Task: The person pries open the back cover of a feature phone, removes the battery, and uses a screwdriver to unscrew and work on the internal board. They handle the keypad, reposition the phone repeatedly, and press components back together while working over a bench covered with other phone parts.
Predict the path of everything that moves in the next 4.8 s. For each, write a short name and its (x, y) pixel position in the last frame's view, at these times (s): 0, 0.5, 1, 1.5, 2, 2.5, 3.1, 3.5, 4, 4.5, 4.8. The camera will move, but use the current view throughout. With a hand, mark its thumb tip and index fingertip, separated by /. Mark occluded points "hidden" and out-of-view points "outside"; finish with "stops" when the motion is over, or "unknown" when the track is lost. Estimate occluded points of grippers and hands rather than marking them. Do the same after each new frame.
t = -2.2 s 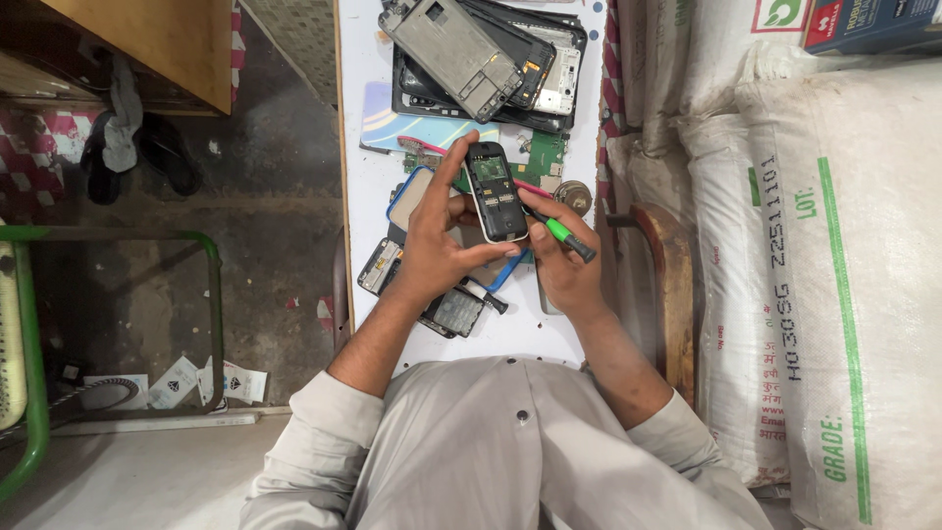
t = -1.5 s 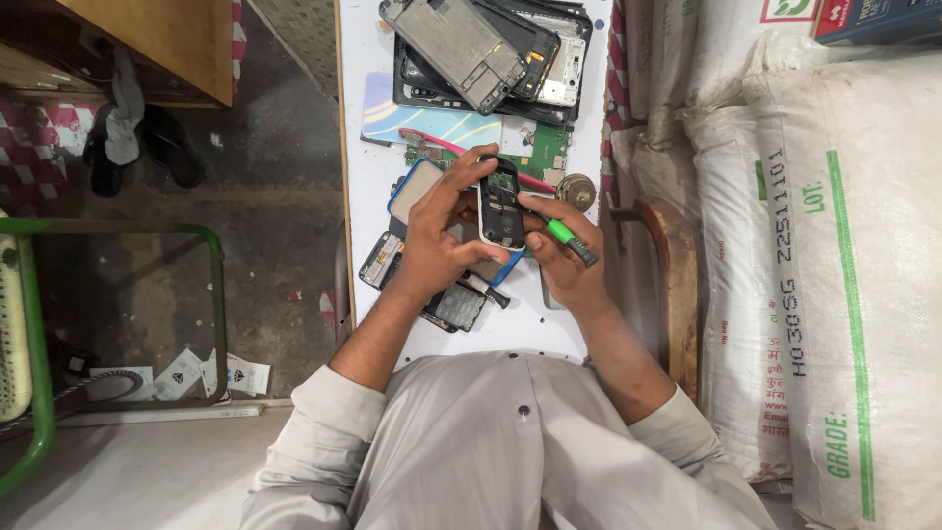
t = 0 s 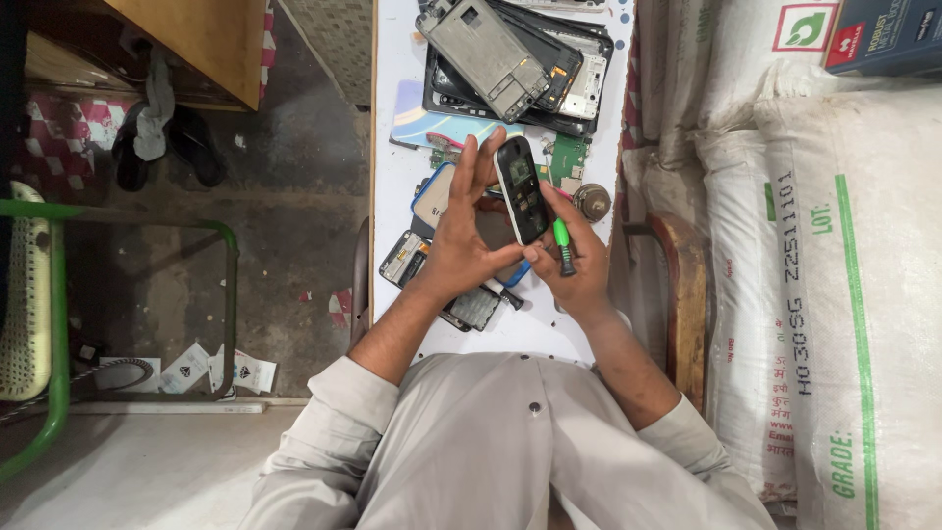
black and white feature phone: (521, 190) (531, 196) (540, 200) (533, 202) (508, 214) (470, 194) (474, 195) (477, 219) (490, 225) stops
green and black screwdriver: (562, 237) (563, 233) (575, 234) (574, 233) (556, 237) (598, 240) (678, 228) (643, 185) (566, 129) (517, 141) (498, 149)
left hand: (544, 245)/(471, 125) (544, 244)/(487, 141) (541, 241)/(490, 137) (519, 226)/(522, 176) (505, 217)/(505, 173) (453, 180)/(446, 149) (460, 189)/(447, 161) (476, 200)/(471, 179) (493, 207)/(487, 186) stops
right hand: (526, 245)/(546, 183) (524, 240)/(548, 175) (530, 240)/(559, 178) (530, 239)/(553, 181) (519, 247)/(533, 194) (593, 238)/(574, 198) (673, 227)/(677, 208) (610, 190)/(629, 185) (589, 161)/(567, 92) (535, 157)/(535, 143) (522, 167)/(514, 150)

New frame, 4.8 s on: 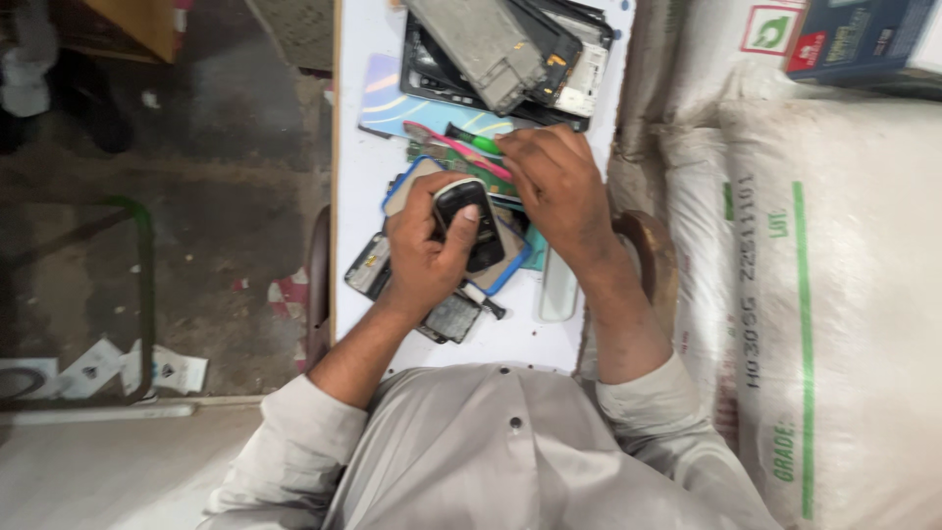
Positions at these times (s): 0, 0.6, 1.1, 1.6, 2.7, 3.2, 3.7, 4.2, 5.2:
black and white feature phone: (468, 225) (471, 224) (470, 222) (473, 220) (460, 272) (464, 296) (465, 307) (468, 318) (463, 288)
small thin metal pry piece: (536, 141) (535, 138) hidden hidden (533, 309) (544, 326) (544, 326) (545, 317) (533, 342)
left hand: (472, 204)/(462, 181) (474, 203)/(467, 181) (474, 200)/(464, 177) (474, 200)/(464, 177) (439, 265)/(421, 236) (436, 295)/(420, 258) (442, 311)/(429, 273) (453, 326)/(436, 290) (435, 274)/(430, 252)
right hand: (506, 163)/(499, 145) (538, 150)/(543, 133) (527, 149)/(534, 142) (545, 137)/(550, 132) (544, 314)/(539, 303) (553, 335)/(551, 319) (549, 332)/(554, 320) (549, 326)/(556, 312) (548, 347)/(539, 334)

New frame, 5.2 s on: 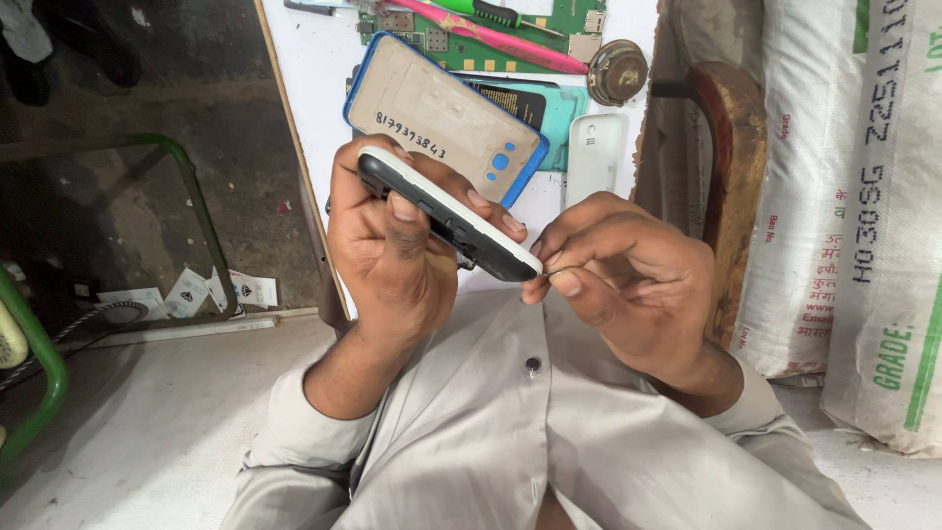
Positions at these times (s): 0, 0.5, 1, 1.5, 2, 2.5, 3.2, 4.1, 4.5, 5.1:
black and white feature phone: (449, 215) (453, 217) (490, 238) (526, 263) (533, 268) (535, 263) (533, 262) (540, 260) (516, 262) (470, 199)
small thin metal pry piece: (546, 272) (554, 259) (562, 251) (575, 263) (578, 264) (578, 259) (579, 257) (587, 257) (563, 234) (550, 252)
left hand: (403, 205)/(405, 171) (408, 218)/(405, 182) (475, 236)/(471, 193) (543, 270)/(521, 231) (542, 263)/(528, 242) (551, 266)/(526, 237) (547, 268)/(528, 232) (555, 271)/(533, 231) (530, 253)/(546, 195) (471, 219)/(467, 92)
right hand: (566, 278)/(555, 260) (563, 269)/(565, 246) (564, 252)/(577, 233) (574, 258)/(595, 242) (581, 259)/(602, 247) (580, 261)/(603, 244) (585, 254)/(598, 240) (592, 253)/(608, 236) (569, 234)/(582, 221) (556, 247)/(566, 238)

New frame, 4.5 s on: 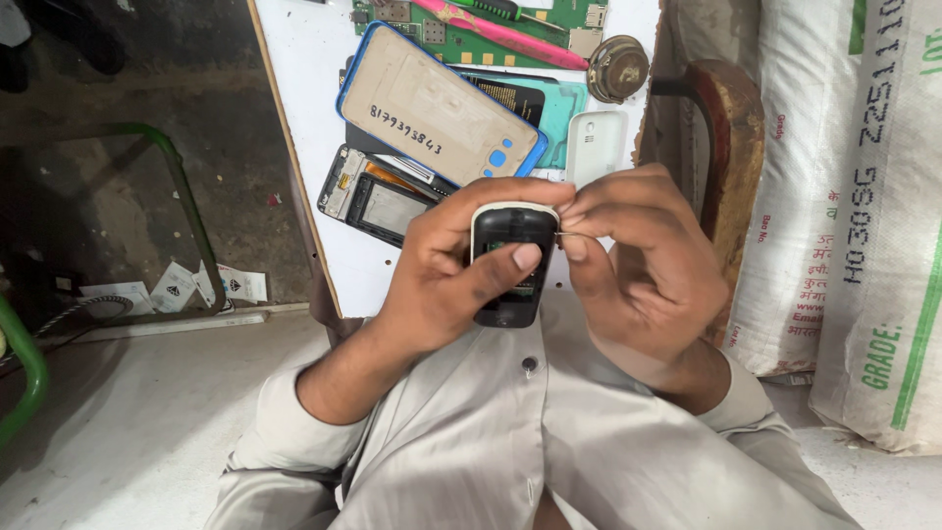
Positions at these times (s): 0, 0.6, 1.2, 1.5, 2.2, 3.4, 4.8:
black and white feature phone: (512, 262) (466, 197) (467, 197) (458, 210) (454, 231) (462, 240) (524, 238)
small thin metal pry piece: (561, 234) (546, 252) (539, 277) (540, 288) (548, 296) (560, 289) (590, 245)
left hand: (527, 253)/(544, 194) (468, 217)/(463, 86) (490, 234)/(427, 99) (492, 255)/(415, 117) (517, 297)/(411, 189) (532, 297)/(414, 207) (517, 250)/(534, 229)
right hand: (567, 234)/(581, 221) (553, 246)/(563, 238) (545, 272)/(562, 268) (539, 285)/(559, 277) (544, 284)/(565, 299) (554, 293)/(584, 284) (597, 248)/(614, 231)

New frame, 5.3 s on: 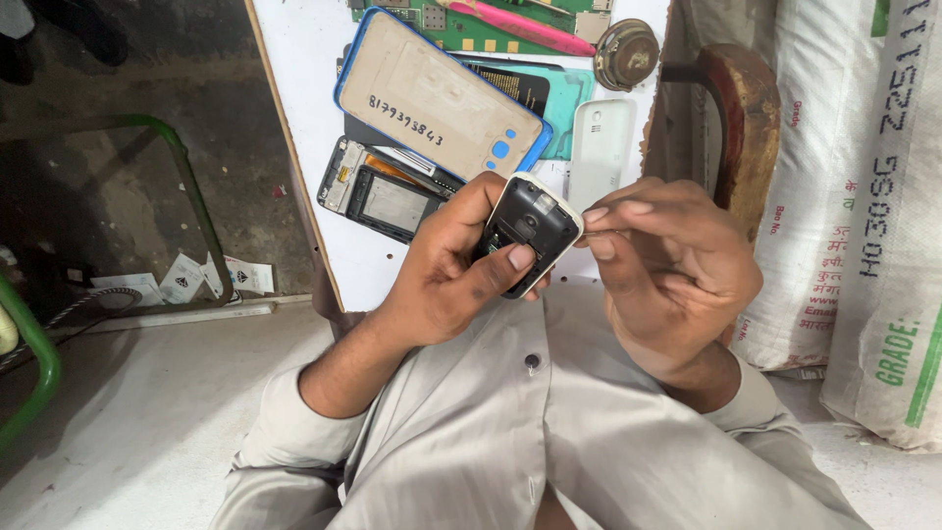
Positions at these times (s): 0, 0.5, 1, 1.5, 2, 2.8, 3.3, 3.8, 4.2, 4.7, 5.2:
black and white feature phone: (527, 236) (533, 237) (535, 264) (538, 272) (535, 257) (538, 241) (529, 232) (541, 245) (529, 235) (522, 229) (520, 230)
small thin metal pry piece: (586, 233) (595, 242) (592, 270) (593, 282) (590, 260) (598, 239) (590, 234) (599, 244) (587, 235) (577, 228) (569, 231)
left hand: (527, 250)/(536, 228) (530, 248)/(530, 219) (499, 249)/(525, 235) (486, 259)/(530, 236) (520, 256)/(534, 232) (521, 247)/(533, 220) (525, 247)/(535, 209) (516, 246)/(530, 216) (519, 240)/(530, 217) (518, 245)/(533, 220) (515, 249)/(531, 219)
right hand: (601, 234)/(627, 213) (604, 241)/(621, 228) (599, 276)/(621, 261) (596, 281)/(622, 265) (604, 271)/(614, 250) (612, 249)/(622, 226) (598, 238)/(621, 219) (607, 249)/(627, 228) (605, 248)/(607, 236) (593, 237)/(595, 231) (586, 243)/(588, 228)

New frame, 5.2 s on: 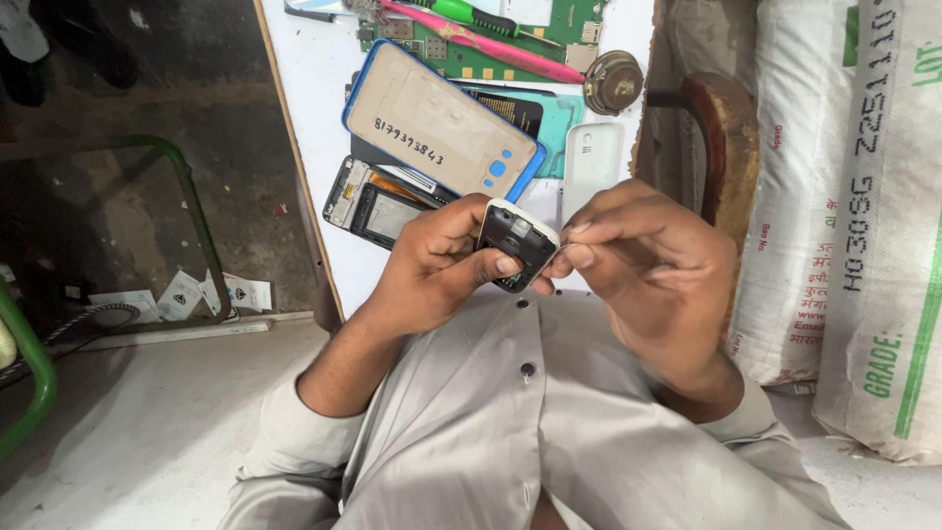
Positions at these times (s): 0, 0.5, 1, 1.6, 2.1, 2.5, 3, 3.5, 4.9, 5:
black and white feature phone: (517, 244) (521, 251) (529, 263) (536, 276) (533, 267) (530, 251) (481, 222) (418, 198) (490, 260) (489, 260)
small thin metal pry piece: (562, 244) (576, 253) (587, 259) (587, 258) (584, 249) (592, 242) hidden hidden (479, 151) (479, 151)
left hand: (511, 262)/(526, 234) (513, 256)/(522, 227) (499, 259)/(524, 236) (503, 264)/(530, 251) (503, 263)/(528, 242) (511, 257)/(532, 232) (523, 243)/(481, 194) (461, 207)/(412, 154) (536, 286)/(480, 193) (536, 286)/(480, 193)
right hand: (579, 255)/(581, 241) (582, 256)/(600, 240) (587, 263)/(610, 251) (587, 273)/(613, 262) (585, 262)/(605, 245) (584, 250)/(601, 238) (543, 216)/(551, 197) (495, 173)/(462, 140) (533, 271)/(514, 239) (532, 271)/(513, 236)

